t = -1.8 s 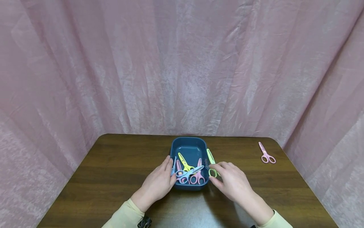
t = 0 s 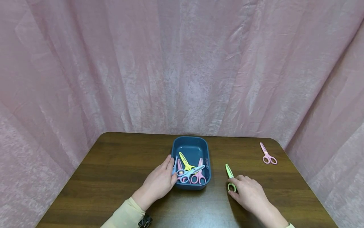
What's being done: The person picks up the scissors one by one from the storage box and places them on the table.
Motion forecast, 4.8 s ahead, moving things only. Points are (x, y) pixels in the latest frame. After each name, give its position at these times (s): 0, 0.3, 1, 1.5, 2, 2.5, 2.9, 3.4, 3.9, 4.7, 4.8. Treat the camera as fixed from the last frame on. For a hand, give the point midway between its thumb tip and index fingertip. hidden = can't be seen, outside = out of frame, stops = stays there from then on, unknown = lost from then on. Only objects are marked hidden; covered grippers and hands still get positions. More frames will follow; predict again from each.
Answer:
green scissors: (231, 177) (231, 177) (231, 177) (231, 177) (231, 178) (231, 178) (232, 177) (234, 173) (238, 170) (243, 165) (244, 165)
right hand: (227, 187) (227, 187) (227, 188) (227, 188) (226, 192) (226, 194) (227, 193) (228, 189) (231, 184) (235, 178) (236, 177)

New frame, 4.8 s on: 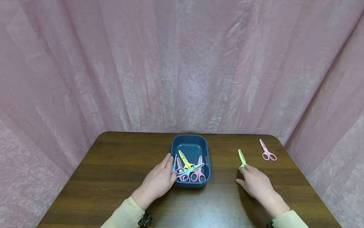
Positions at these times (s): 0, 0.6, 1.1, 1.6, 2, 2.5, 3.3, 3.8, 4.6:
green scissors: (243, 162) (247, 157) (249, 153) (251, 152) stops
right hand: (236, 174) (239, 168) (241, 166) (243, 163) (244, 161) (244, 160) (244, 159) (241, 156) (225, 159)

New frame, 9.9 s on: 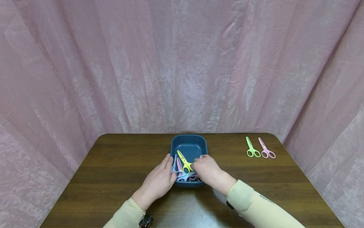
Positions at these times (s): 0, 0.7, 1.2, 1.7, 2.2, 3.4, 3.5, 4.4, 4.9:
light blue scissors: (189, 174) (188, 174) (189, 173) (189, 169) (187, 162) (188, 161) (188, 161) (195, 159) (205, 157)
right hand: (193, 173) (192, 174) (193, 168) (191, 163) (180, 171) (187, 175) (187, 175) (193, 171) (202, 170)

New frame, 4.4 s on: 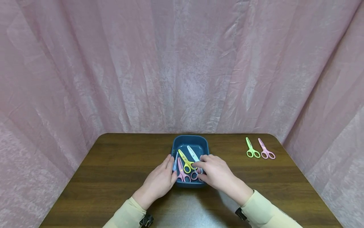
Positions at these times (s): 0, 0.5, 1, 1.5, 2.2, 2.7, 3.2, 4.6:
light blue scissors: (196, 159) (205, 157) (218, 161) (226, 166) (230, 176) (232, 180) stops
right hand: (194, 170) (203, 170) (215, 174) (222, 179) (227, 188) (228, 191) (228, 192) (228, 198)

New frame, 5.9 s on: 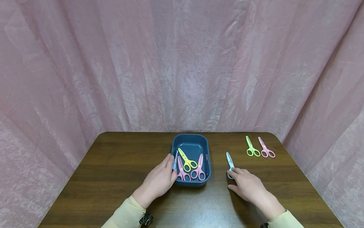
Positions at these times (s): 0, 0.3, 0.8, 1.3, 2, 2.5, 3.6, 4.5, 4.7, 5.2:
light blue scissors: (231, 165) (232, 161) (233, 155) (234, 151) (235, 149) (236, 146) stops
right hand: (225, 178) (226, 173) (227, 166) (227, 161) (228, 158) (229, 156) (229, 155) (225, 153) (221, 154) (210, 158)

